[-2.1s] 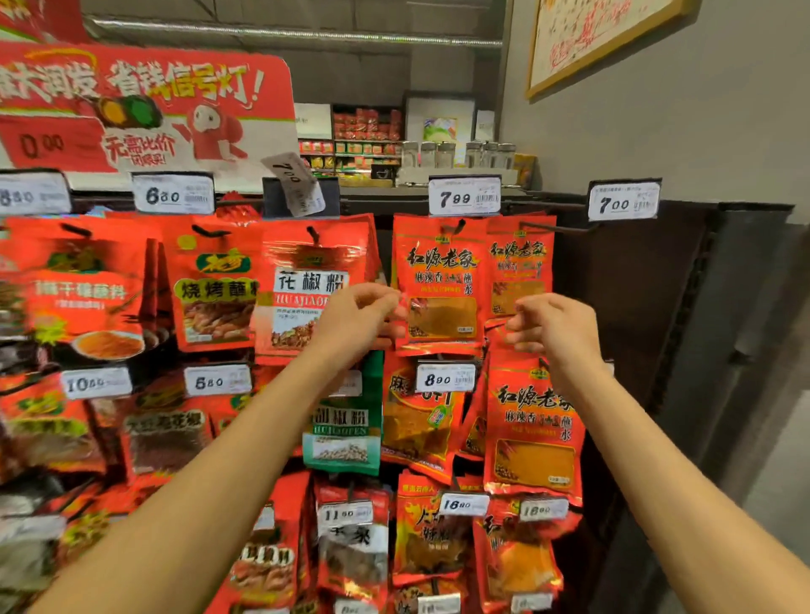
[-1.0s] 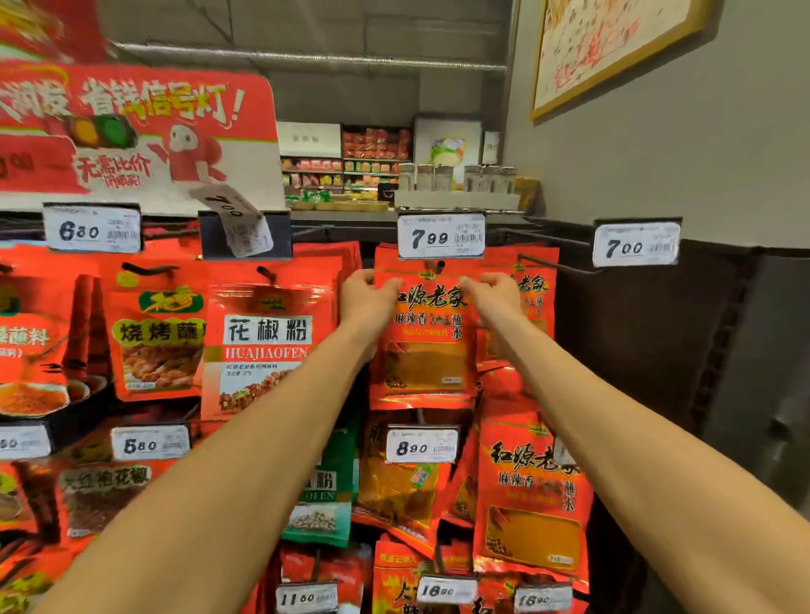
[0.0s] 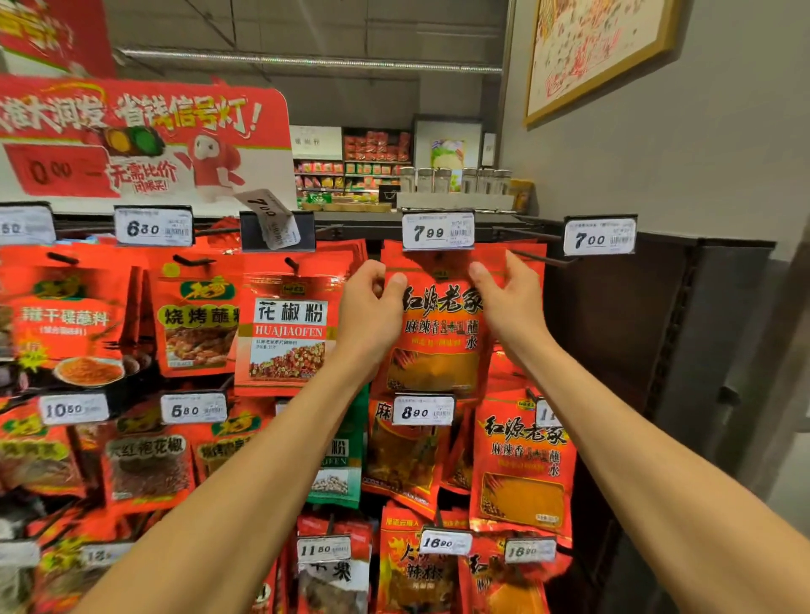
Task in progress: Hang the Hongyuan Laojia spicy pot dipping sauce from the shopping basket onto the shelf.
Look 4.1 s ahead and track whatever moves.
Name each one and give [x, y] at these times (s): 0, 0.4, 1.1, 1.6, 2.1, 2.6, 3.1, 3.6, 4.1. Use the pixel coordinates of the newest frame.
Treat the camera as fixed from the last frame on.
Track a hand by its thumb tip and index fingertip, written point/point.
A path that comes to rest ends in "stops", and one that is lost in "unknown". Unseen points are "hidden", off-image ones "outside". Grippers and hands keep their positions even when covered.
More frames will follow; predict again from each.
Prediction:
red Hongyuan Laojia dipping sauce packet: [437, 324] [519, 338] [564, 348] [570, 339] [563, 339] [522, 270] hidden hidden hidden
red Hongyuan Laojia dipping sauce packet: hidden [479, 355] [448, 391] [458, 400] [472, 394] [492, 365] [568, 357] [571, 341] [563, 347]
left hand: [399, 273]/[396, 293] [481, 319]/[463, 334] [433, 314]/[426, 312] [432, 313]/[426, 314] [446, 311]/[440, 310] [467, 291]/[450, 297] [539, 281]/[533, 283] [555, 262]/[548, 278] [534, 274]/[538, 283]
right hand: [472, 260]/[471, 258] [562, 294]/[559, 289] [596, 267]/[599, 290] [614, 255]/[609, 283] [583, 262]/[580, 271] [551, 258]/[553, 260] [606, 279]/[597, 281] [592, 260]/[594, 268] [577, 268]/[581, 278]

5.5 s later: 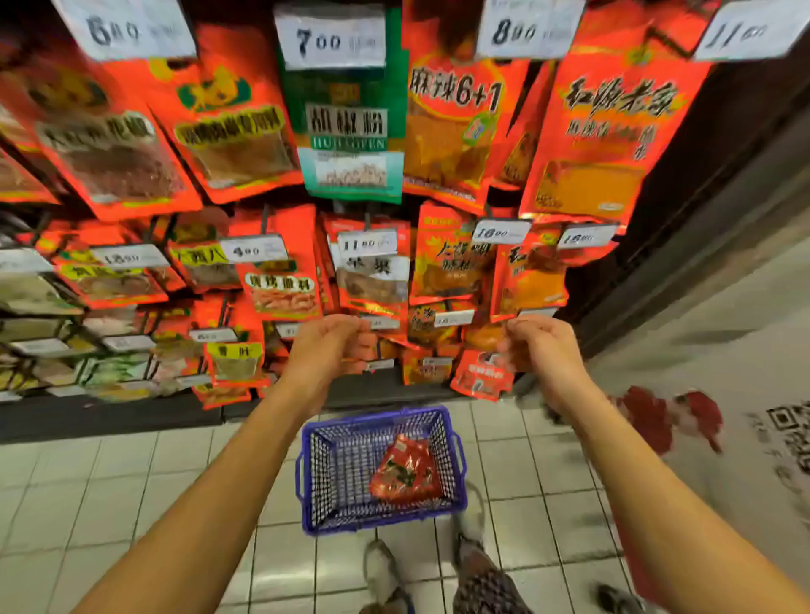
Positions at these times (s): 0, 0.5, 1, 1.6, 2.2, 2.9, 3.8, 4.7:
red Hongyuan Laojia dipping sauce packet: [404, 472] [404, 472] [393, 488] [370, 475] [348, 493] [353, 464] [411, 211] outside
red Hongyuan Laojia dipping sauce packet: hidden [420, 465] [420, 465] [420, 465] [410, 477] [386, 452] [640, 217] outside
left hand: [357, 329]/[370, 334] [350, 493]/[354, 493] [357, 516]/[362, 512] [367, 494]/[363, 487] [345, 497]/[345, 492] [359, 457]/[359, 455] [402, 196]/[392, 184] outside
right hand: [511, 332]/[505, 339] [431, 505]/[430, 515] [411, 501]/[393, 483] [377, 475]/[372, 473] [419, 493]/[399, 489] [388, 431]/[381, 433] [768, 79]/[741, 84] outside

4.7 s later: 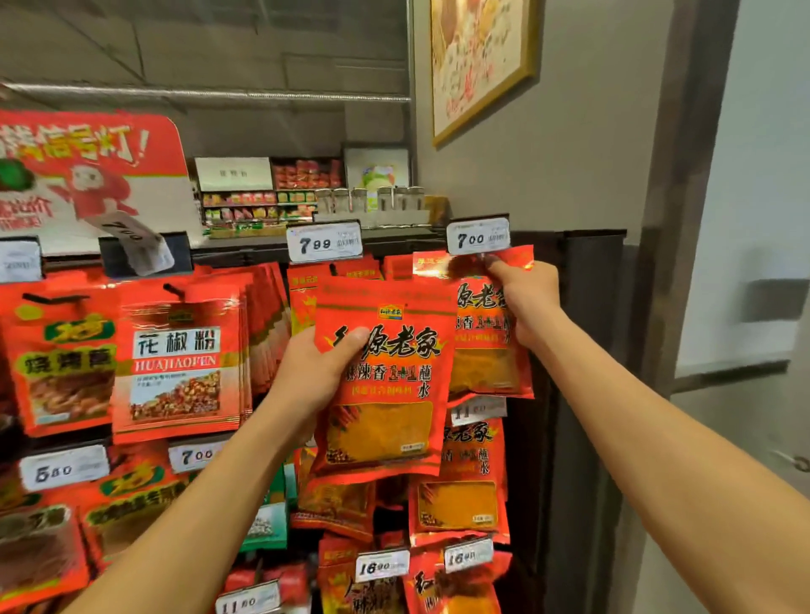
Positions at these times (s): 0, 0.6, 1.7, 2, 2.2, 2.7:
red Hongyuan Laojia dipping sauce packet: [383, 377] [391, 369] [464, 333] [464, 343] [463, 338] [458, 343]
red Hongyuan Laojia dipping sauce packet: [485, 324] [467, 327] hidden hidden hidden hidden
left hand: [364, 327]/[366, 321] [371, 323]/[370, 319] [450, 261]/[451, 278] [448, 273]/[449, 286] [446, 271]/[450, 283] [430, 287]/[431, 298]
right hand: [480, 260]/[485, 268] [452, 266]/[458, 273] [481, 259]/[484, 265] [482, 265]/[487, 278] [482, 260]/[486, 270] [476, 278]/[473, 284]

